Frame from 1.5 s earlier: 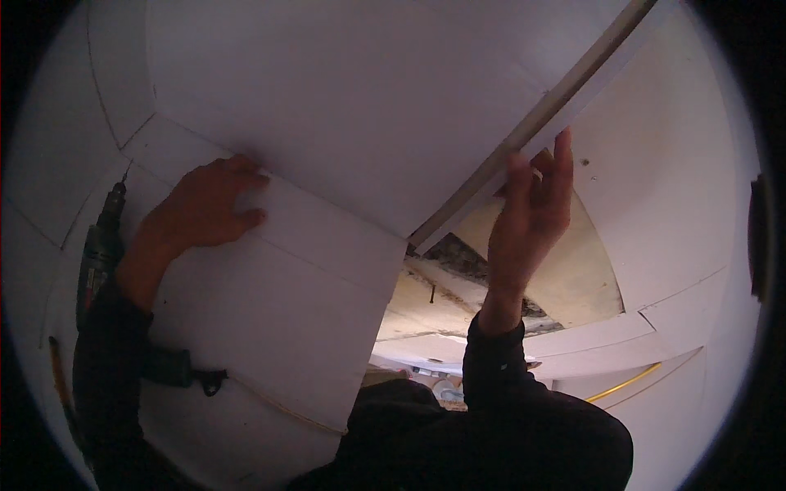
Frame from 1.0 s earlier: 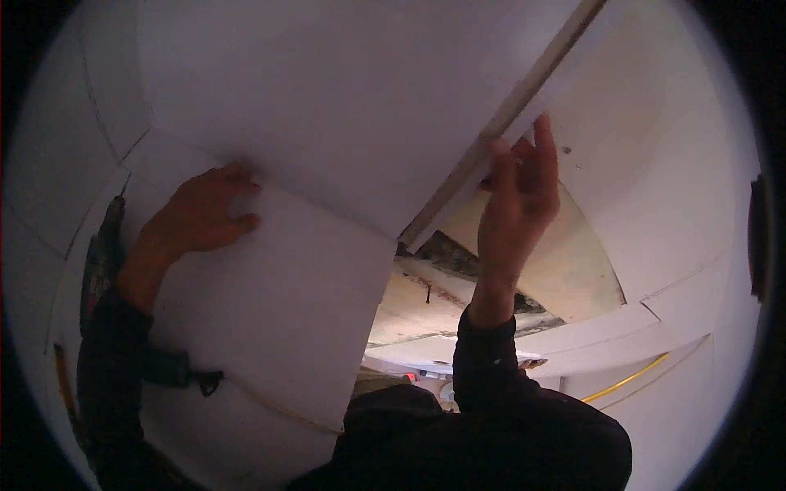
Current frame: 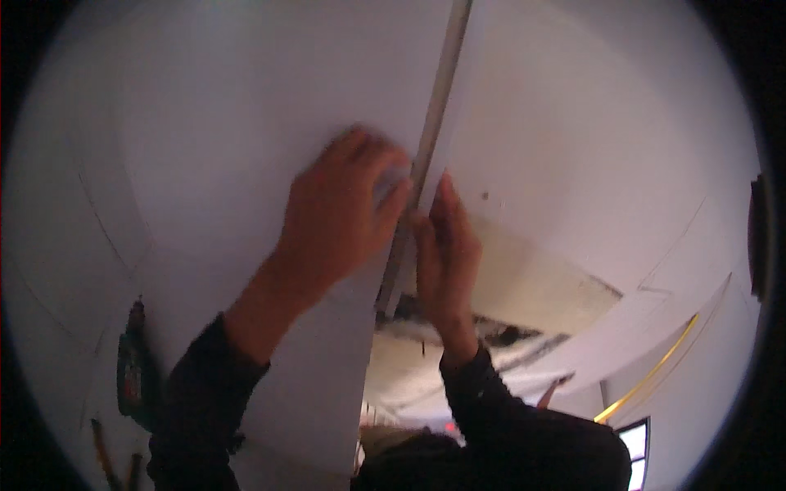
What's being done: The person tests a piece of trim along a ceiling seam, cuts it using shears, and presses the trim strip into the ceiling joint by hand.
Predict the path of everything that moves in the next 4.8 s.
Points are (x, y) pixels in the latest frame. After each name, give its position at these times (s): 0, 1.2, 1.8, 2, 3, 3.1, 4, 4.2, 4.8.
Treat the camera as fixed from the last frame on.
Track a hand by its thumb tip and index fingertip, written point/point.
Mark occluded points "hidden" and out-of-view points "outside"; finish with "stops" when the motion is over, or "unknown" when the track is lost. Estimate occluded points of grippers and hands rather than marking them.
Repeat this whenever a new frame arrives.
white plastic trim strip: (429, 160) (409, 218) (404, 215) (409, 210) (255, 375) (200, 396) hidden hidden hidden
left hand: (398, 182)/(398, 157) (356, 340)/(368, 311) (361, 337)/(369, 310) (360, 334)/(367, 311) (347, 383)/(331, 371) (288, 398)/(274, 390) unknown
right hand: (420, 217)/(443, 172) (428, 205)/(442, 163) (421, 205)/(437, 177) (406, 233)/(421, 212) (364, 379)/(356, 358) (321, 384)/(311, 361) (162, 485)/(117, 459) (158, 481)/(110, 455) (148, 484)/(123, 464)

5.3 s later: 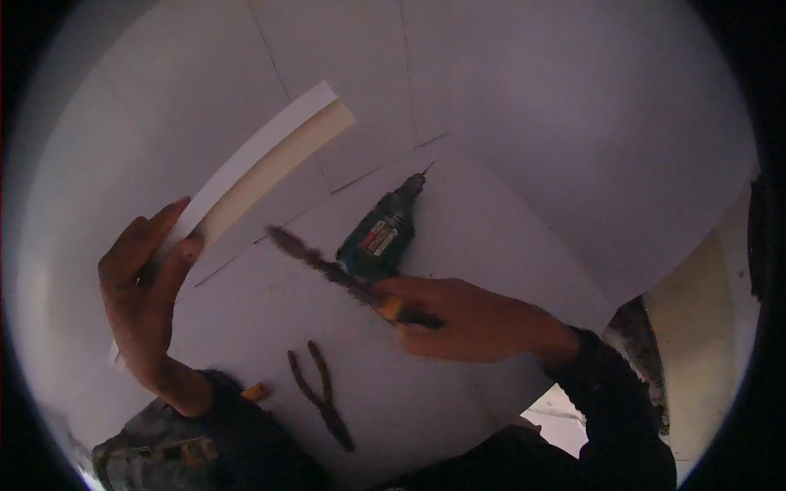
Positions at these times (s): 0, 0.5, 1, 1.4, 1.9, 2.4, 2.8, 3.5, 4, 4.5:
white plastic trim strip: (200, 216) (273, 223) (280, 225) (281, 228) (281, 233) (294, 245) (297, 248) (325, 260) (326, 266) (339, 278)
orange-handled shears: (356, 286) (482, 255) (478, 257) (481, 259) (475, 260) (476, 260) (479, 258) (500, 284) (496, 279) (510, 274)
left hand: (195, 245)/(181, 202) (267, 247)/(252, 201) (272, 246)/(260, 201) (274, 250)/(263, 203) (279, 253)/(265, 208) (291, 264)/(282, 224) (288, 270)/(286, 248) (301, 261)/(317, 258) (302, 262)/(328, 277) (316, 273)/(344, 294)
right hand: (399, 339)/(391, 307) (479, 339)/(476, 288) (466, 348)/(469, 286) (464, 348)/(471, 281) (457, 338)/(471, 288) (456, 330)/(474, 286) (458, 326)/(479, 281) (474, 344)/(491, 284) (481, 328)/(500, 278) (492, 318)/(512, 266)

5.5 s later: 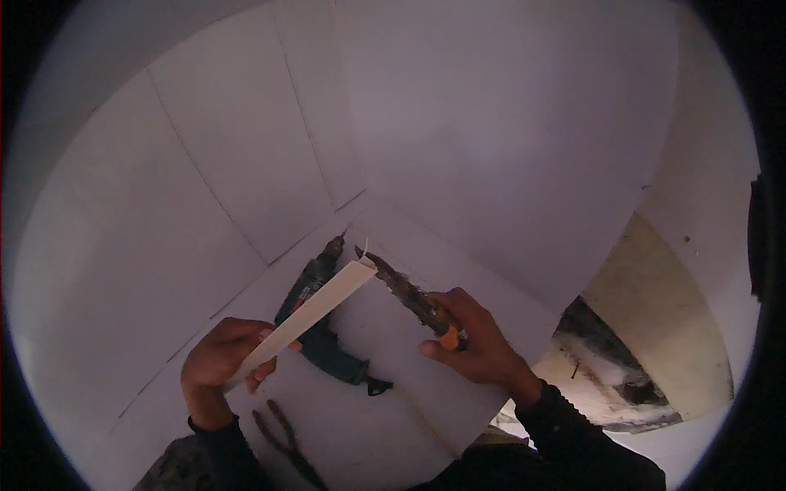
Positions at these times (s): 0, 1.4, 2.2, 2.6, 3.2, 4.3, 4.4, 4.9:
white plastic trim strip: (282, 335) (263, 309) (281, 342) (311, 353) (362, 314) (667, 176) (667, 180) (629, 280)
orange-handled shears: (418, 303) (400, 313) stops
left hand: (267, 330)/(293, 345) (267, 314)/(259, 290) (298, 355)/(288, 323) (324, 367)/(324, 342) (461, 376)/(472, 368) (605, 245)/(604, 195) stops
right hand: (420, 351)/(427, 300) (414, 348)/(425, 291) (438, 300)/(441, 291) (498, 298)/(494, 289) (474, 402)/(471, 357) (613, 313)/(633, 296) (611, 317)/(631, 301) (581, 360)/(594, 353)

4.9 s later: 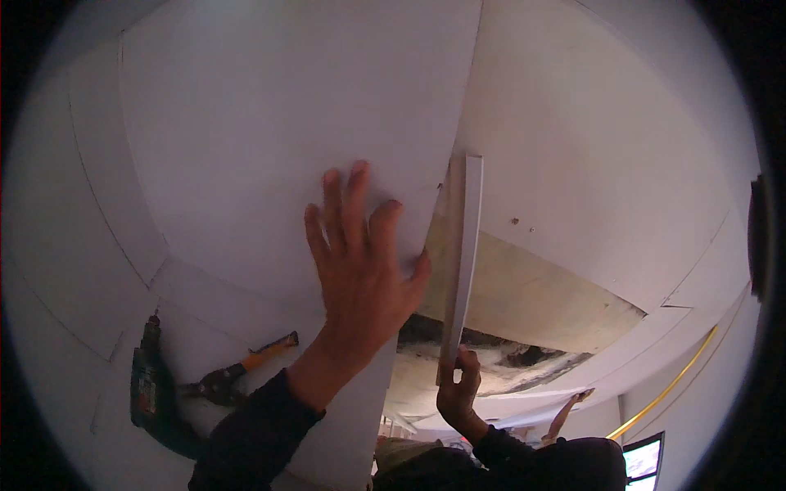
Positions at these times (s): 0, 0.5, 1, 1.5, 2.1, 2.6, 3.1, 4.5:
white plastic trim strip: (463, 270) (472, 227) (479, 182) (479, 172) (480, 176) (477, 158) (480, 134) (462, 207)
left hand: (413, 254)/(395, 206) (415, 254)/(410, 202) (418, 256)/(424, 181) (420, 254)/(425, 180) (415, 258)/(421, 184) (474, 202)/(438, 192) (480, 183)/(457, 185) (435, 259)/(416, 254)
right hand: (444, 358)/(454, 348) (435, 338)/(448, 325) (440, 299)/(454, 275) (443, 291)/(463, 265) (446, 289)/(468, 255) (443, 286)/(467, 243) (438, 276)/(467, 234) (428, 298)/(443, 278)

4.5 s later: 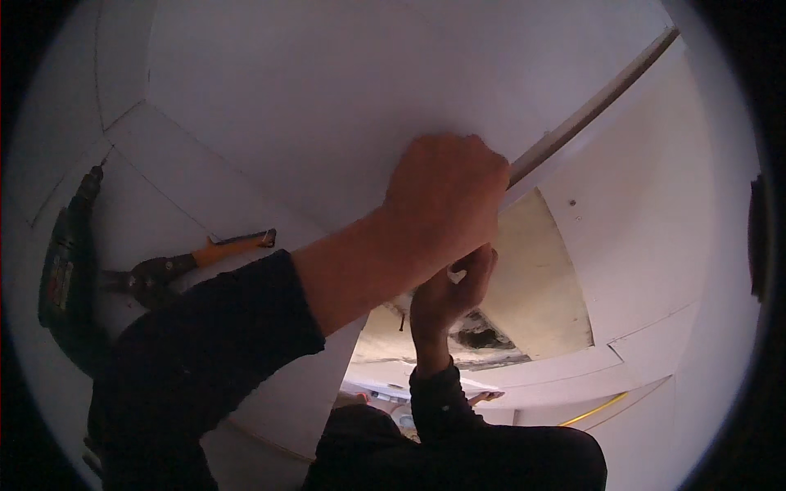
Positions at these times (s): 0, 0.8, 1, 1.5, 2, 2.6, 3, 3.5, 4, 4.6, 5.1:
white plastic trim strip: (522, 169) (527, 161) (532, 160) (510, 171) (524, 168) (535, 146) (553, 143) (585, 123) (529, 147) (534, 133) (556, 128)
left hand: (482, 205)/(462, 192) (496, 183)/(473, 175) (500, 184)/(482, 175) (324, 200)/(319, 178) (37, 197)/(36, 185) (400, 207)/(443, 191) (452, 190)/(477, 167) (476, 220)/(466, 199) (452, 176)/(469, 165) (463, 214)/(439, 192) (471, 216)/(436, 198)
right hand: (439, 243)/(466, 228) (489, 199)/(536, 169) (494, 200)/(543, 169) (492, 199)/(539, 168) (496, 198)/(540, 169) (487, 195)/(544, 168) (486, 202)/(544, 174) (478, 209)/(508, 201) (488, 201)/(539, 164) (501, 210)/(533, 168) (589, 103)/(639, 98)

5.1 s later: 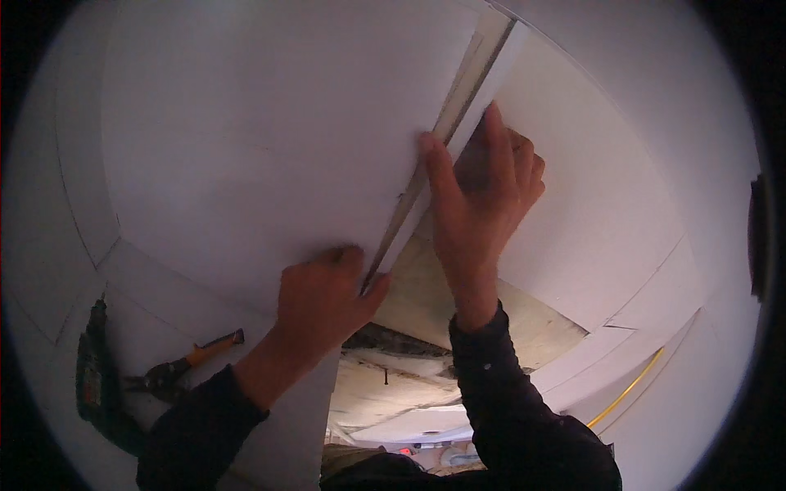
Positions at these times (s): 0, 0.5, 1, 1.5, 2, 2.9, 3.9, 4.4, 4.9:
white plastic trim strip: (421, 182) (427, 189) (426, 189) (426, 192) (427, 190) (423, 194) (430, 188) (423, 189) (458, 198)
left hand: (384, 279)/(350, 275) (389, 283)/(356, 278) (392, 283)/(357, 279) (387, 284)/(361, 274) (391, 284)/(362, 276) (399, 286)/(373, 286) (385, 291)/(359, 296) (377, 264)/(350, 269) (376, 255)/(337, 261)
right hand: (440, 146)/(491, 110) (452, 142)/(494, 109) (449, 138)/(495, 99) (453, 130)/(499, 88) (472, 77)/(517, 58) (494, 53)/(510, 31) (428, 188)/(470, 145) (402, 225)/(456, 169) (429, 252)/(475, 217)

